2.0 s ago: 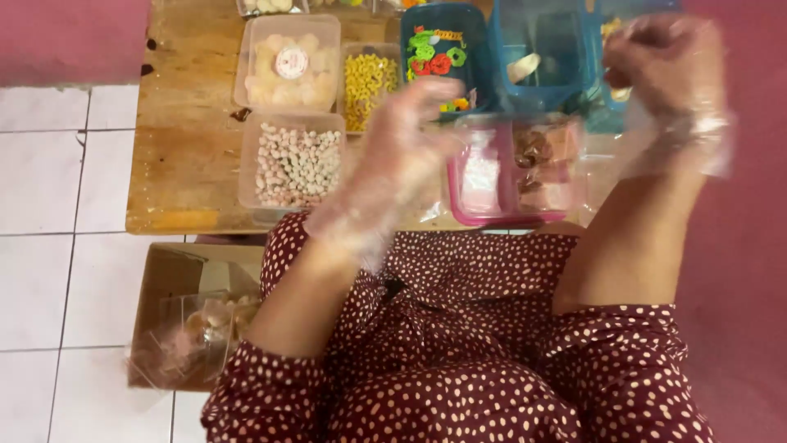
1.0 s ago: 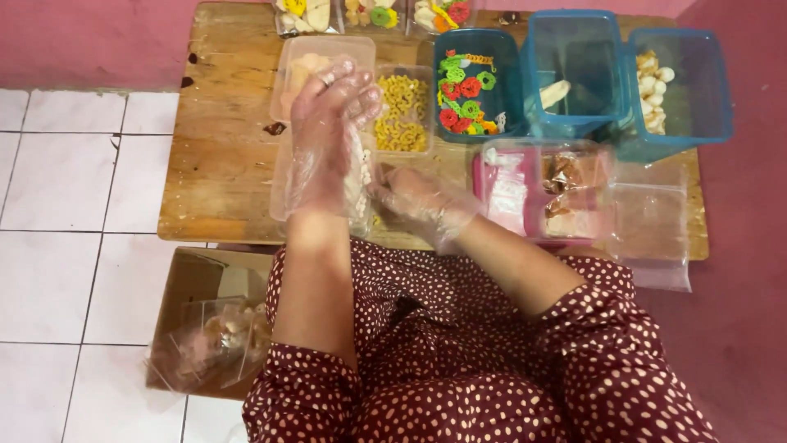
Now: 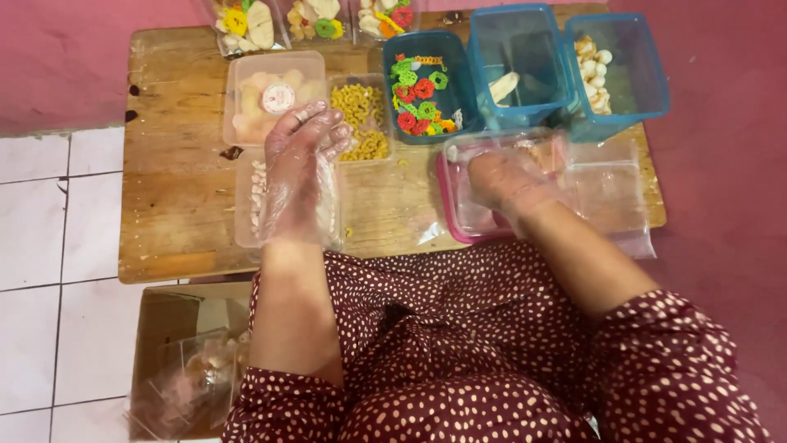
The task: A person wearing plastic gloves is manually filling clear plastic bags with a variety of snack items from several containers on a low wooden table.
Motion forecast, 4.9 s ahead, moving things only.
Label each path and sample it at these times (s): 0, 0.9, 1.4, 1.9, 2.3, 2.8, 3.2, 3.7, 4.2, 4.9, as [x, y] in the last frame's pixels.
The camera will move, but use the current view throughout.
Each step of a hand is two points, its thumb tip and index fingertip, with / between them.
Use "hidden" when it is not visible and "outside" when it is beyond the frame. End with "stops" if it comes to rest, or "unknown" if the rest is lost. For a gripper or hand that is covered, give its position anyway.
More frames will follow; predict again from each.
small clear plastic bag: hidden hidden [476, 190] [479, 180] [432, 152] [392, 147] [380, 151] [373, 156] [379, 155] [380, 152]
left hand: [332, 112]/[320, 108] [353, 123]/[341, 116] [358, 122]/[347, 114] [384, 131]/[375, 117] [425, 160]/[410, 132] [394, 136]/[387, 127] [383, 133]/[385, 124] [387, 139]/[375, 138] [386, 143]/[379, 143] [376, 150]/[380, 153]
right hand: [481, 192]/[489, 187] [470, 188]/[472, 191] [479, 184]/[483, 187] [495, 164]/[491, 157] [442, 129]/[442, 125] [401, 126]/[395, 120] [394, 151]/[371, 128] [371, 172]/[365, 144] [385, 146]/[377, 144] [388, 160]/[378, 150]

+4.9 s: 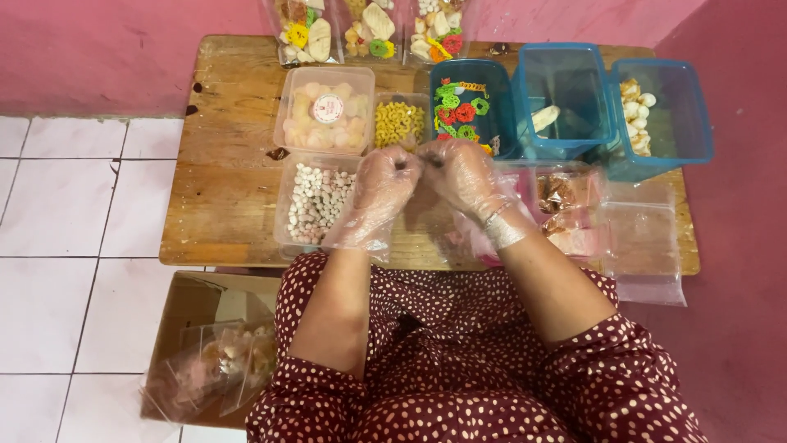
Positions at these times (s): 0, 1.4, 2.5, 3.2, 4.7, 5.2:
left hand: [412, 161]/[415, 163] [431, 181]/[419, 160] [433, 181]/[420, 157] [423, 186]/[417, 161] [416, 166]/[404, 137] [426, 170]/[419, 144]
right hand: [423, 171]/[414, 160] [421, 179]/[418, 173] [420, 171]/[420, 172] [413, 187]/[407, 181] [429, 160]/[423, 165] [433, 163]/[433, 166]

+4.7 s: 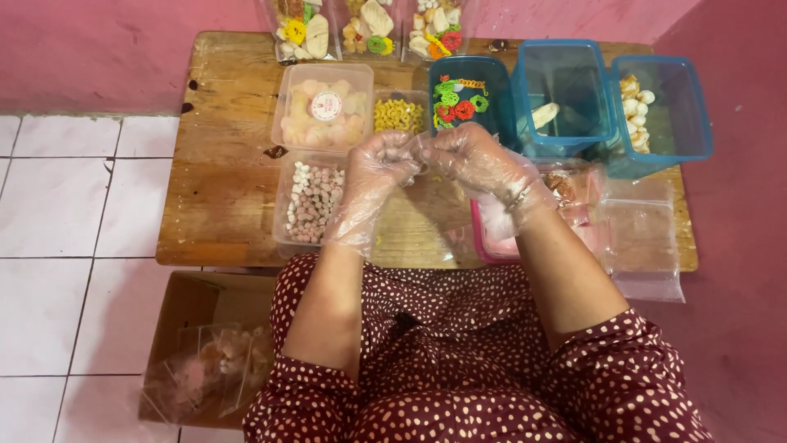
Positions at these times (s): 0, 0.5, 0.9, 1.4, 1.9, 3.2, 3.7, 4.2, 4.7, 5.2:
small clear plastic bag: [419, 153] [425, 153] [510, 143] [507, 215] hidden hidden hidden hidden hidden hidden
small clear plastic bag: hidden hidden hidden hidden hidden [505, 195] [514, 180] [441, 160] [421, 150] [425, 150]
left hand: [414, 163]/[402, 133] [425, 167]/[417, 140] [421, 168]/[415, 149] [423, 166]/[415, 147] [423, 165]/[415, 147] [427, 166]/[420, 150] [435, 166]/[425, 145] [429, 166]/[428, 157] [436, 174]/[421, 128] [438, 169]/[422, 137]
right hand: [427, 157]/[422, 162] [432, 160]/[431, 163] [528, 146]/[531, 120] [532, 234]/[513, 229] [510, 214]/[518, 219] [520, 189]/[509, 190] [529, 183]/[527, 176] [457, 156]/[451, 146] [427, 155]/[428, 148] [436, 150]/[436, 148]

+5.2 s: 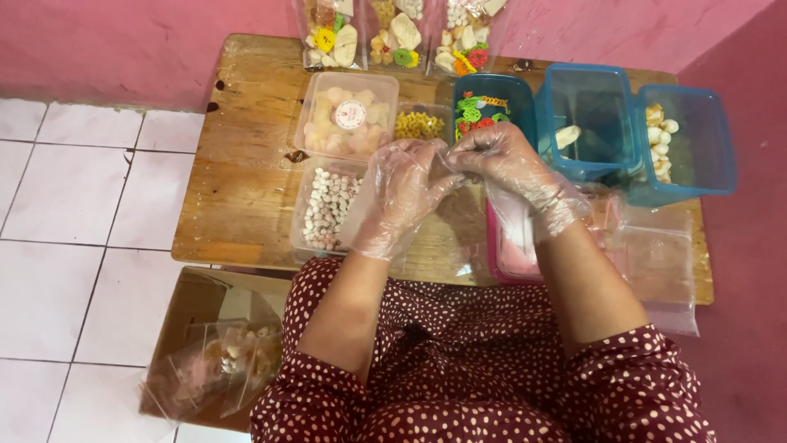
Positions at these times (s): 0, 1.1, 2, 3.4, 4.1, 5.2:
small clear plastic bag: [445, 162] [451, 153] [456, 149] [448, 156] [445, 159] [453, 160]
left hand: [456, 182]/[442, 150] [464, 165]/[447, 140] [474, 164]/[451, 141] [452, 141]/[450, 131] [445, 145]/[446, 141] [454, 157]/[447, 163]
right hand: [456, 164]/[457, 162] [460, 153]/[463, 155] [465, 147]/[470, 146] [456, 150]/[453, 145] [446, 162]/[450, 149] [461, 154]/[454, 159]

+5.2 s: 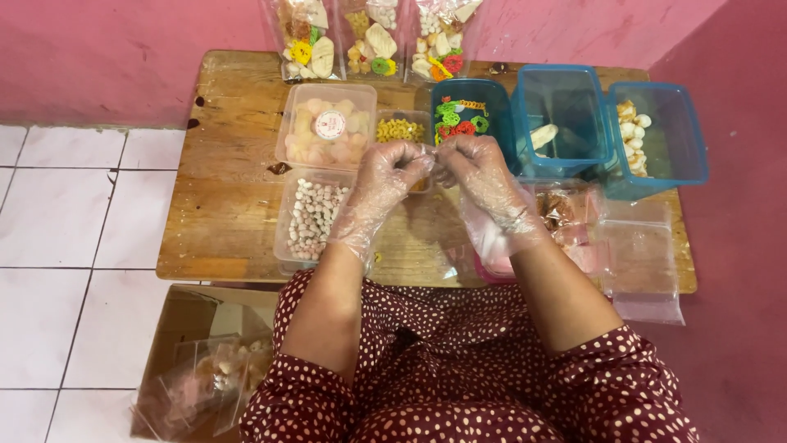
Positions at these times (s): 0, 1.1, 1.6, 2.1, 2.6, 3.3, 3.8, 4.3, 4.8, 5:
small clear plastic bag: [432, 165] [428, 169] [429, 170] [434, 172] [424, 172] [416, 168] [394, 150] stops
left hand: [432, 161]/[426, 168] [427, 161]/[422, 170] [432, 174]/[420, 179] [440, 180]/[429, 168] [430, 179]/[420, 168] [423, 180]/[419, 167] [393, 143]/[384, 136] [392, 141]/[378, 130] [395, 150]/[383, 142] [395, 153]/[386, 146]
right hand: [439, 158]/[432, 163] [429, 172]/[423, 164] [432, 169]/[434, 159] [436, 170]/[449, 158] [425, 188]/[420, 177] [418, 176]/[421, 185] [410, 152]/[409, 148] [394, 176]/[403, 174] [396, 149]/[390, 144] [403, 143]/[394, 132]

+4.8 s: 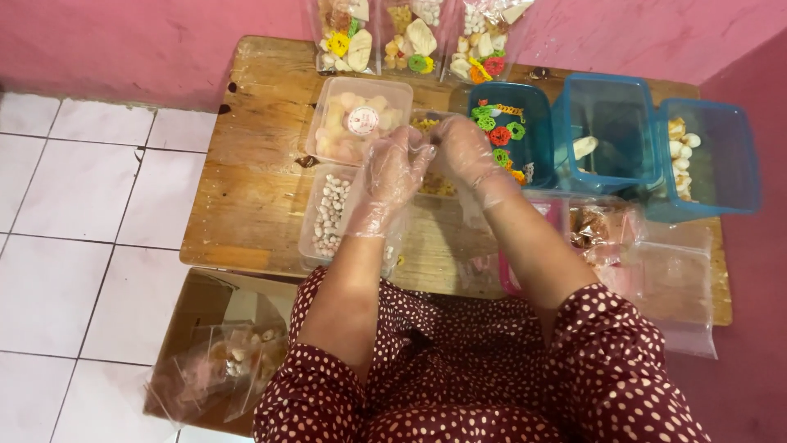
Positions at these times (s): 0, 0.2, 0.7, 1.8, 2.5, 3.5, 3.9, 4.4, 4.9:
left hand: [430, 151]/[419, 142] [429, 154]/[420, 146] [444, 164]/[438, 148] [425, 149]/[415, 137] [424, 155]/[422, 145] [429, 151]/[426, 141] [434, 147]/[419, 135] [428, 150]/[420, 142] [425, 155]/[417, 144]
right hand: [430, 150]/[424, 144] [438, 144]/[430, 132] [424, 143]/[420, 134] [423, 176]/[434, 171] [437, 127]/[433, 119] [439, 127]/[438, 128] [403, 173]/[420, 174] [411, 170]/[425, 164] [421, 176]/[426, 169]

